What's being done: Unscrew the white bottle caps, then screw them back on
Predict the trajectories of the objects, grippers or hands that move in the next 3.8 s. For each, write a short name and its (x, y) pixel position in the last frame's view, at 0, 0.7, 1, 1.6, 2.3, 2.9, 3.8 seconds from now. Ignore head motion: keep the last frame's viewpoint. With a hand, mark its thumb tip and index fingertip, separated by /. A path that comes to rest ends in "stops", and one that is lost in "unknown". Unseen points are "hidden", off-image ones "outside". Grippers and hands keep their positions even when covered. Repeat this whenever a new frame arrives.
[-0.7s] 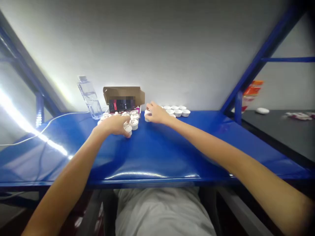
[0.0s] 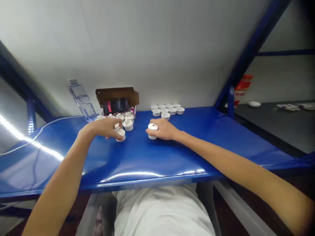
white plastic socket-like piece: (120, 134) (130, 133) (140, 123) (139, 121) (137, 118) (140, 120) (137, 125)
white plastic cap: (153, 130) (152, 130) (152, 130) (151, 126) (149, 116) (155, 117) (155, 117)
left hand: (123, 139)/(121, 131) (133, 135)/(132, 128) (141, 125)/(143, 118) (152, 129)/(152, 119) (137, 110)/(137, 117) (141, 123)/(143, 116) (140, 128)/(136, 122)
right hand: (147, 131)/(155, 131) (146, 131)/(152, 130) (146, 131)/(153, 130) (150, 117)/(152, 127) (153, 119)/(145, 115) (156, 121)/(156, 118) (158, 119)/(157, 119)

